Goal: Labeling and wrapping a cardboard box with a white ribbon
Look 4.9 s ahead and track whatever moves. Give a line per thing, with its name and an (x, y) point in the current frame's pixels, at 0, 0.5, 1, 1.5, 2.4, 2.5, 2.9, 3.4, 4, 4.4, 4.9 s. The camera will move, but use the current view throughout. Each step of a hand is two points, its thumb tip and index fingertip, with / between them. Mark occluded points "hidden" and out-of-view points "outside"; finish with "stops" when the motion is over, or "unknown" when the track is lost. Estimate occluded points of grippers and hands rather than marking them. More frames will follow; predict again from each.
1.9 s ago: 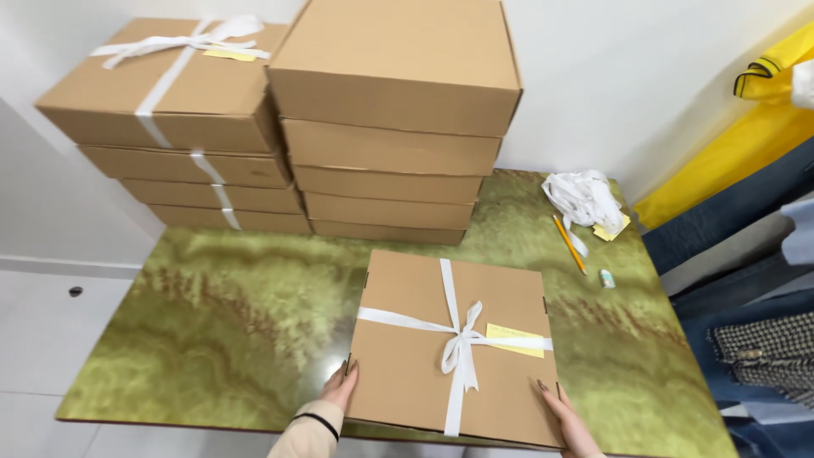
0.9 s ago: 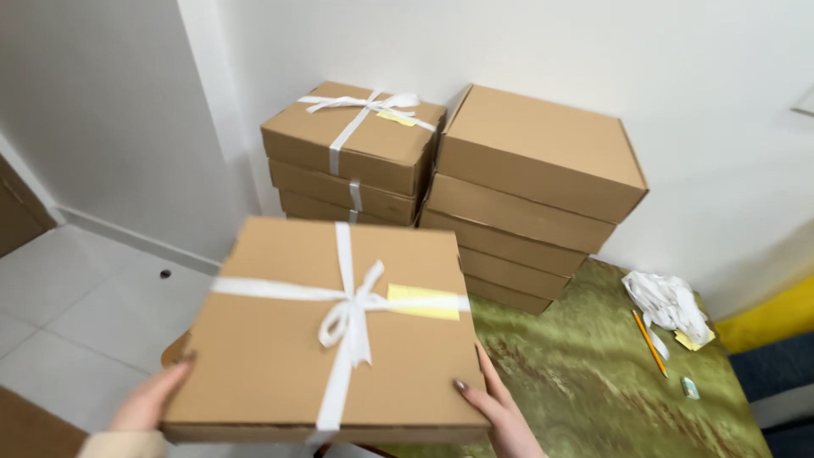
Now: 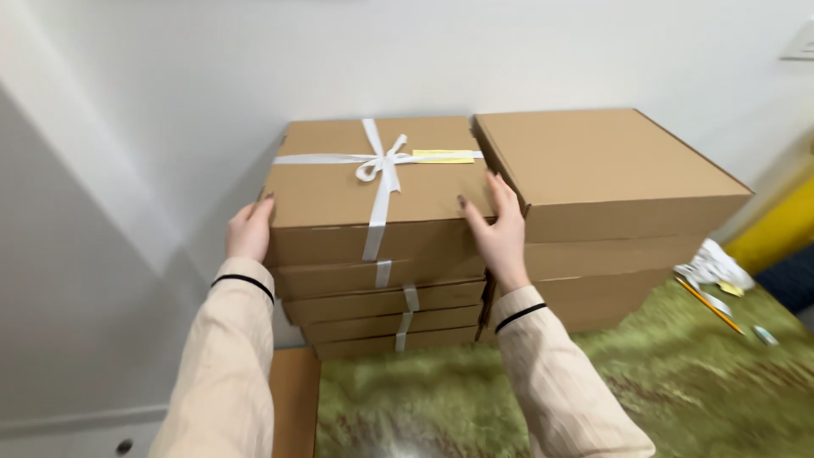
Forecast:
cardboard box with white bow and yellow label: (379, 181) (375, 181) (466, 181) hidden hidden hidden hidden hidden hidden hidden hidden
long white ribbon strip: (712, 274) (712, 274) (712, 274) (712, 274) (712, 274) (710, 280) (798, 250) (760, 292) (790, 312) (794, 328) (800, 337)
left hand: (279, 196)/(263, 201) (283, 195)/(252, 183) (559, 391)/(537, 358) (676, 423)/(647, 394) (697, 354)/(667, 333) (696, 357)/(663, 337) (685, 322)/(684, 330) (742, 310)/(748, 319) (739, 376)/(744, 390) (742, 340)/(754, 351) (806, 414)/outside
right hand: (461, 203)/(487, 172) (467, 207)/(479, 177) (599, 404)/(611, 377) (798, 436)/(796, 426) (709, 306)/(713, 301) (709, 300)/(711, 302) (788, 283)/(788, 290) (803, 337)/(801, 345) (745, 310)/(758, 319) outside (740, 303)/(730, 312)

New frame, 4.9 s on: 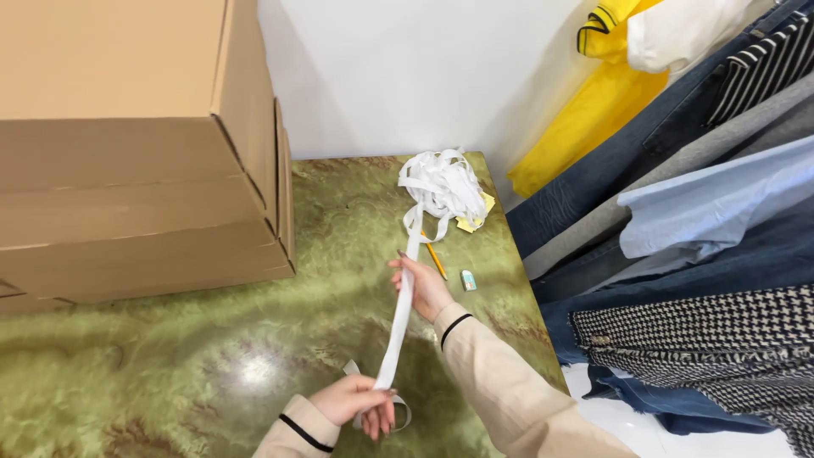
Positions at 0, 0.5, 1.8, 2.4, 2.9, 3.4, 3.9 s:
long white ribbon strip: (402, 312) (389, 338) (372, 370) (359, 377) (367, 385) (341, 397) (327, 385)
left hand: (391, 396)/(390, 421) (392, 297)/(412, 312) (389, 317)/(393, 334) (307, 350)/(339, 365) (378, 361)/(387, 364) (300, 422)/(293, 443) (151, 387)/(153, 402)
right hand: (401, 255)/(389, 265) (361, 415)/(362, 435) (400, 384)/(386, 383) (372, 298)/(366, 328) (402, 354)/(382, 349) (372, 314)/(364, 354) (509, 364)/(502, 399)

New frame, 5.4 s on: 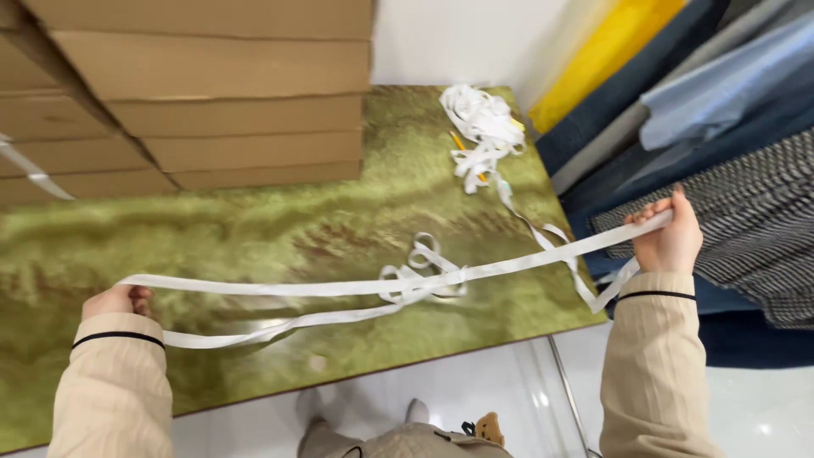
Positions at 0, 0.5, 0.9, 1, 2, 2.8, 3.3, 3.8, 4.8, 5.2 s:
long white ribbon strip: (394, 285) (268, 266) (239, 254) (222, 244) (177, 282) (286, 264) (274, 264) stops
left hand: (137, 287)/(144, 285) outside (151, 262)/(119, 232) (195, 257)/(170, 218) outside (195, 294)/(175, 271) (158, 290)/(146, 271) (210, 298)/(201, 276) (189, 289)/(177, 264) (216, 289)/(205, 267)
right hand: (674, 192)/(663, 210) (551, 187)/(535, 205) (414, 158)/(397, 164) (358, 151)/(342, 157) (340, 281)/(346, 246) (492, 223)/(494, 226) (411, 240)/(418, 221) (390, 260)/(394, 257) (397, 256)/(402, 246) (398, 269)/(402, 263)

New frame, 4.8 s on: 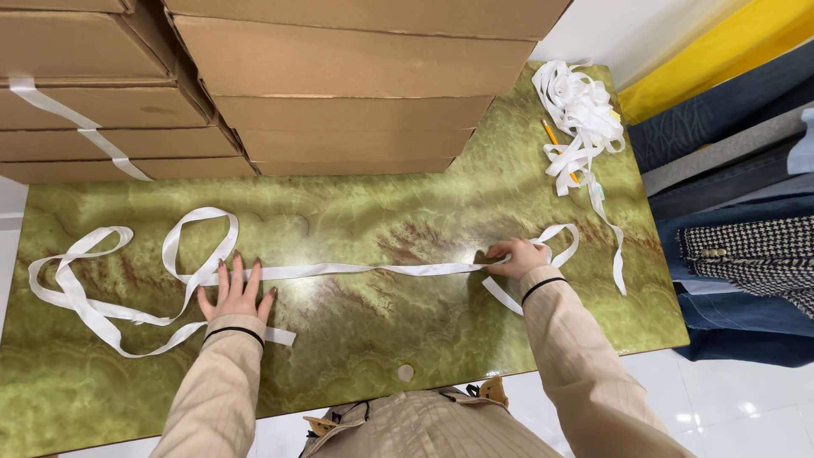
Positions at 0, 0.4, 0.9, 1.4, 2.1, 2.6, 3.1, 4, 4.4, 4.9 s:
long white ribbon strip: (356, 268) (355, 268) (357, 268) (358, 268) (359, 270) (362, 270) (362, 275) (363, 258) (366, 251) (367, 251)
left hand: (272, 291)/(258, 263) (301, 294)/(287, 268) stops
right hand: (485, 269)/(489, 256) (474, 274)/(479, 268) (466, 279)/(469, 266) (462, 285)/(465, 279) (458, 295)/(461, 288) (460, 297)/(458, 277) (462, 294)/(464, 286) (489, 248)/(486, 244) (520, 228)/(517, 217) (518, 245)/(532, 212)

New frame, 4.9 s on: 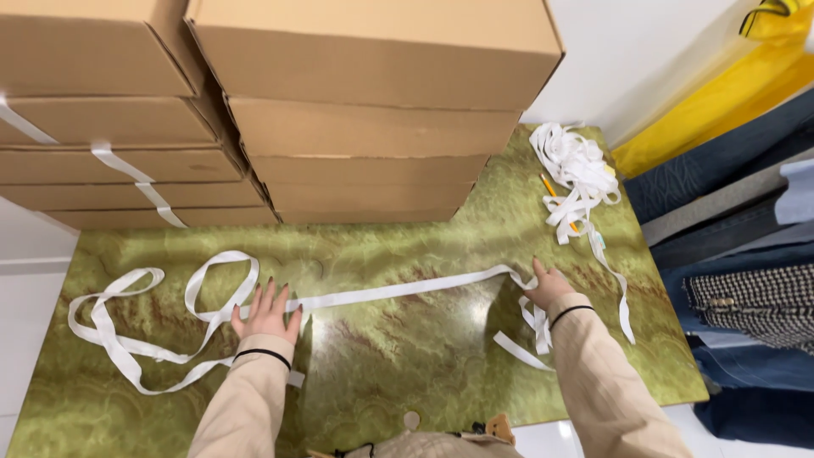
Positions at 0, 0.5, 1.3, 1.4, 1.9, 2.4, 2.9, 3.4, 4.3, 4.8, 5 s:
long white ribbon strip: (375, 293) (366, 295) (366, 295) (366, 295) (366, 295) (366, 295) (366, 295) (366, 295) (256, 314) stops
plain brown cardboard box: (375, 45) (375, 45) (399, 25) (409, 51) (413, 60) (440, 119) (447, 273) (410, 304) (405, 312) stops
left hand: (299, 308)/(287, 290) (204, 121)/(189, 90) (208, 22)/(197, 18) (201, 64)/(198, 49) (224, 68)/(230, 67) (287, 182)/(281, 158) (336, 333)/(325, 310) (316, 339)/(304, 338) (255, 312)/(247, 336) (229, 312)/(216, 318) (222, 315)/(191, 314)
right hand: (522, 291)/(534, 259) (618, 101)/(614, 88) (577, 45)/(563, 42) (590, 72)/(575, 64) (587, 82)/(575, 65) (613, 164)/(604, 142) (579, 313)/(582, 288) (516, 314)/(517, 296) (510, 267)/(508, 275) (533, 261)/(532, 266) (544, 257)/(541, 258)

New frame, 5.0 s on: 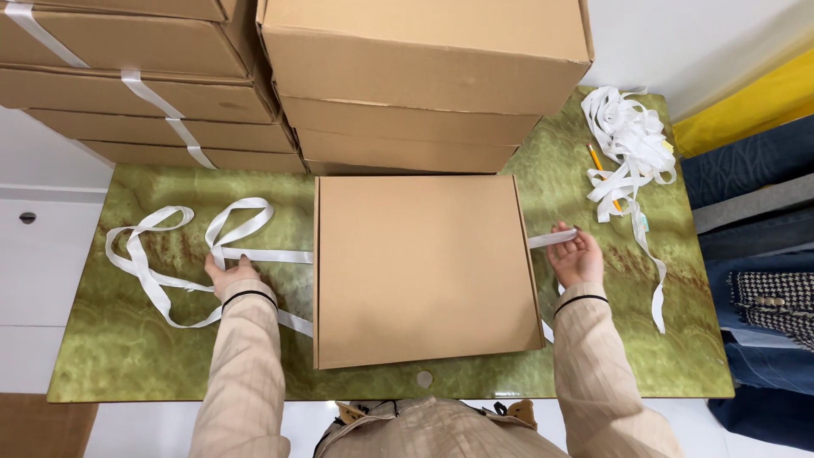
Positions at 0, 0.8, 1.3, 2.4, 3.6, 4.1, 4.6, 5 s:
long white ribbon strip: (273, 256) (251, 263) (216, 276) (380, 195) (475, 244) (458, 242) (449, 241) (424, 235)
left hand: (244, 257)/(215, 252) (213, 263)/(206, 265) (209, 204)/(211, 224) (331, 178)/(345, 148) (528, 182)/(532, 187) (358, 214)/(350, 192) (343, 215)/(333, 214) (256, 201)/(254, 214)
right hand: (576, 231)/(573, 232) (663, 194)/(660, 189) (479, 114)/(454, 101) (470, 139)/(477, 157) (479, 237)/(483, 208) (694, 117)/(691, 130) (514, 253)/(511, 215) (511, 245)/(514, 225)

